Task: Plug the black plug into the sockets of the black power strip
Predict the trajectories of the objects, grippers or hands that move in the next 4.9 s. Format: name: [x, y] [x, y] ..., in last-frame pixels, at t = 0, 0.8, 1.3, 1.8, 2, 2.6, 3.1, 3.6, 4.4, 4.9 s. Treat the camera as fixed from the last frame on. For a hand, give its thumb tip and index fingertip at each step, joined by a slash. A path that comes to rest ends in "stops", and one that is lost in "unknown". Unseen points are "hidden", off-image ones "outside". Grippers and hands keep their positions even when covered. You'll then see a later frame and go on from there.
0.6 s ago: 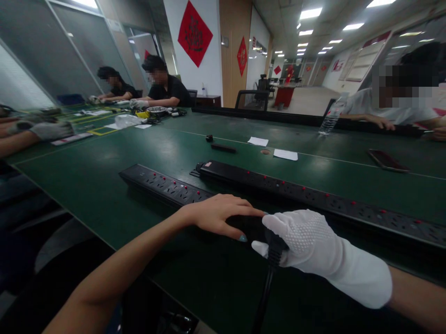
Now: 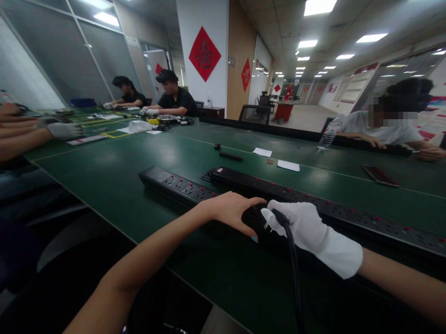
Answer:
black plug with cord: [279, 219] [265, 217] [259, 216] [259, 221] stops
long black power strip: [254, 219] [249, 221] [247, 218] stops
left hand: [257, 240]/[267, 201] [255, 241]/[258, 208] [255, 240]/[256, 211] [253, 238]/[255, 214] stops
right hand: [266, 211]/[273, 220] [255, 207]/[263, 209] [251, 208]/[261, 208] [253, 215]/[265, 214] [253, 217]/[262, 213] [250, 220]/[257, 215] [251, 222]/[255, 213] stops

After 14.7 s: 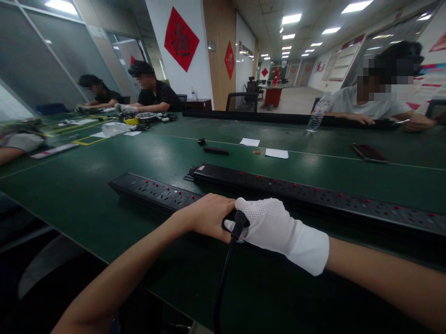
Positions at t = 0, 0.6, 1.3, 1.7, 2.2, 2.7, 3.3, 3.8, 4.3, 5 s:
black plug with cord: [240, 220] [241, 220] [240, 221] [241, 218] [241, 220] [241, 218] [256, 193] [229, 192] [220, 216] [234, 219]
long black power strip: [228, 218] [228, 218] [228, 219] [228, 216] [228, 217] [228, 217] [231, 218] [222, 214] [214, 209] [222, 214]
left hand: [236, 238]/[236, 215] [237, 240]/[237, 214] [238, 239]/[237, 215] [239, 240]/[237, 214] [240, 241]/[237, 215] [238, 241]/[238, 215] [216, 237]/[226, 205] unknown
right hand: [232, 222]/[237, 210] [232, 224]/[236, 210] [233, 222]/[237, 211] [233, 222]/[238, 210] [232, 221]/[238, 211] [232, 220]/[238, 211] [241, 186]/[238, 196] [217, 196]/[230, 200] [211, 213]/[223, 205] [229, 224]/[232, 212]

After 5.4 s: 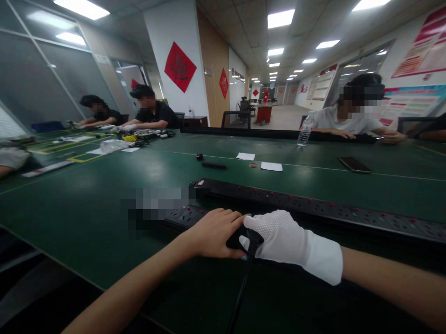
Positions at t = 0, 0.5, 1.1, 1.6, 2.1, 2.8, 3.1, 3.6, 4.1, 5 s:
left hand: [247, 257]/[249, 225] [243, 255]/[249, 226] [242, 255]/[254, 218] [239, 253]/[244, 216] [237, 253]/[245, 214] [237, 254]/[248, 211] [238, 253]/[248, 211] [237, 252]/[249, 211] [238, 253]/[249, 212] [237, 254]/[248, 215]
right hand: [249, 240]/[250, 230] [245, 240]/[249, 228] [246, 240]/[250, 225] [244, 240]/[251, 225] [245, 238]/[252, 226] [245, 239]/[250, 228] [245, 238]/[251, 228] [245, 238]/[251, 227] [243, 237]/[255, 222] [250, 250]/[246, 214]

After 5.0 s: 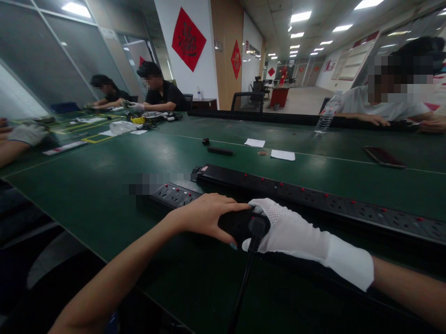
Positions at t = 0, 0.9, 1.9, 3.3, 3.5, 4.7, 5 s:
black plug with cord: [258, 226] [257, 227] [257, 227] [257, 231] [258, 236] [229, 231] [230, 221]
long black power strip: [235, 223] [235, 226] [235, 225] [229, 221] [229, 222] [221, 216] [220, 216]
left hand: [235, 247]/[251, 207] [231, 246]/[252, 209] [232, 245]/[252, 209] [226, 243]/[242, 206] [226, 242]/[242, 206] [225, 238]/[237, 209] [226, 239]/[232, 212]
right hand: [250, 245]/[248, 205] [255, 249]/[251, 221] [254, 249]/[251, 219] [242, 225]/[251, 223] [245, 225]/[255, 219] [219, 219]/[233, 214] [223, 214]/[229, 206]

